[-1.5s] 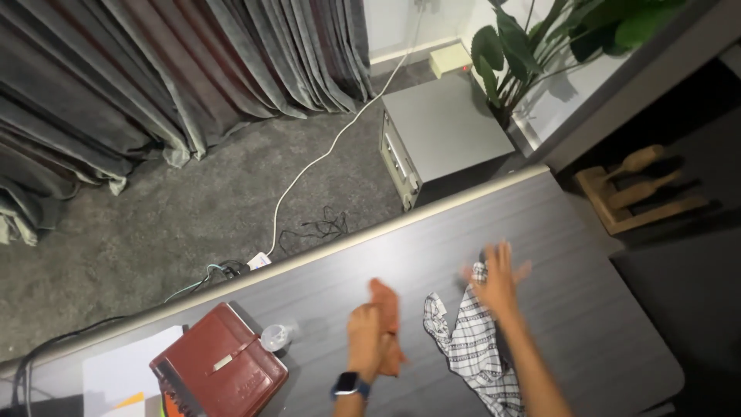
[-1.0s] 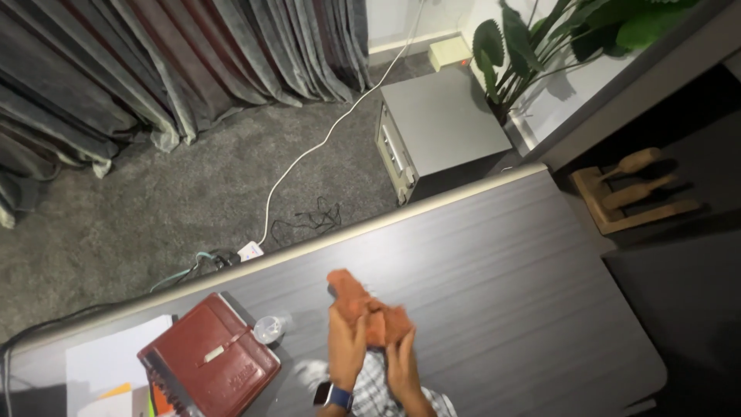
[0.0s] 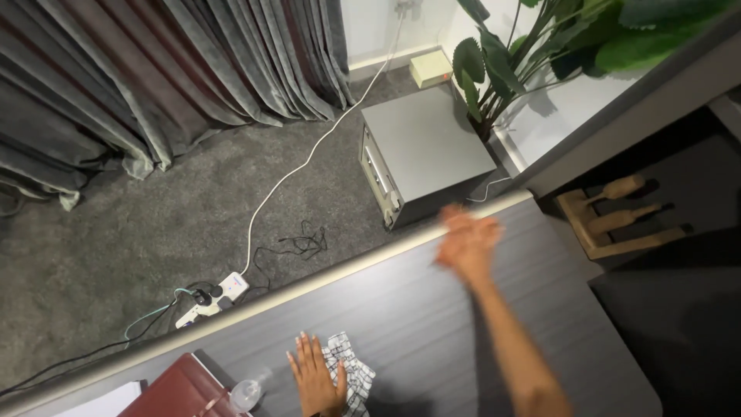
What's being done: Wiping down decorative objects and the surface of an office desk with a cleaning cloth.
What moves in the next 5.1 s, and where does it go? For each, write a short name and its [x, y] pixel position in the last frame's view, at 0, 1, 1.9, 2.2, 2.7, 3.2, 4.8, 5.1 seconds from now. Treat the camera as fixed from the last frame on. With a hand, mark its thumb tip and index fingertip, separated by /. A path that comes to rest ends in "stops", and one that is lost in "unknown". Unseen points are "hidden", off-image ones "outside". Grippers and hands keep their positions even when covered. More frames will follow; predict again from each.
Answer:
orange cleaning cloth: [465, 235] [471, 216] [468, 386] [404, 322] [351, 301] [338, 312] hidden [467, 416]
black and white checkered cloth: [350, 373] [351, 377] [358, 389] [362, 399] outside outside hidden hidden
left hand: [342, 361]/[312, 337] [343, 359]/[316, 334] [346, 358]/[319, 333] [348, 358]/[320, 333] [338, 363]/[316, 340] outside unknown
right hand: [443, 248]/[451, 220] [455, 222]/[471, 200] [437, 413]/[450, 390] [383, 335]/[391, 310] [333, 321]/[335, 296] [321, 329]/[324, 302] unknown

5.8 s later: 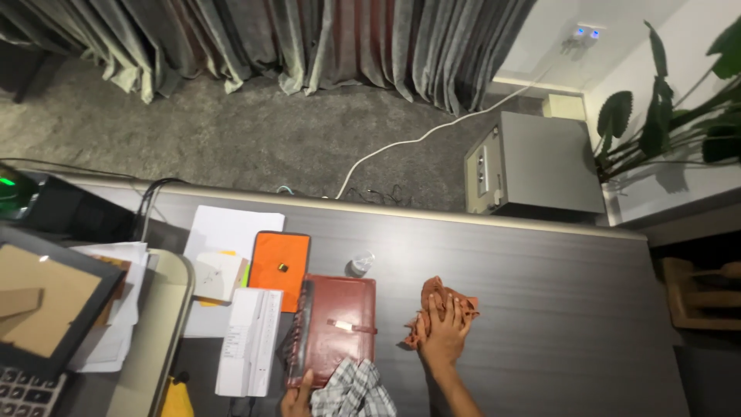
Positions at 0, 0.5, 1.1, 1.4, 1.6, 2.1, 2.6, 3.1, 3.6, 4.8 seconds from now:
orange cleaning cloth: [438, 308] [395, 304] [163, 292] [167, 288] [173, 290] [167, 315] [121, 357] outside outside outside
black and white checkered cloth: [353, 392] [313, 398] [132, 382] [131, 381] [113, 379] outside outside outside outside outside
left hand: [310, 373]/[312, 367] [285, 364]/[283, 378] [87, 372]/[72, 382] [100, 365]/[90, 369] [81, 380]/[75, 387] outside outside outside outside outside
right hand: [421, 316]/[434, 295] [387, 317]/[392, 298] [171, 316]/[160, 291] [178, 309]/[166, 283] [180, 307]/[172, 280] [174, 319]/[161, 284] [116, 356]/[119, 332] outside outside outside

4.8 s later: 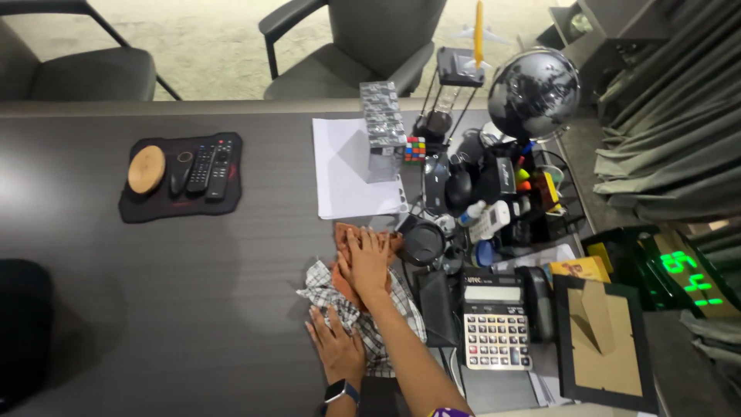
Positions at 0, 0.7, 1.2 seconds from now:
orange cleaning cloth: [357, 255] [365, 278] [365, 275]
black and white checkered cloth: [368, 319] [370, 339] [360, 331]
left hand: [354, 325]/[327, 307] [371, 348]/[340, 336] [343, 345]/[339, 324]
right hand: [341, 255]/[352, 229] [352, 283]/[361, 253] [352, 276]/[360, 254]

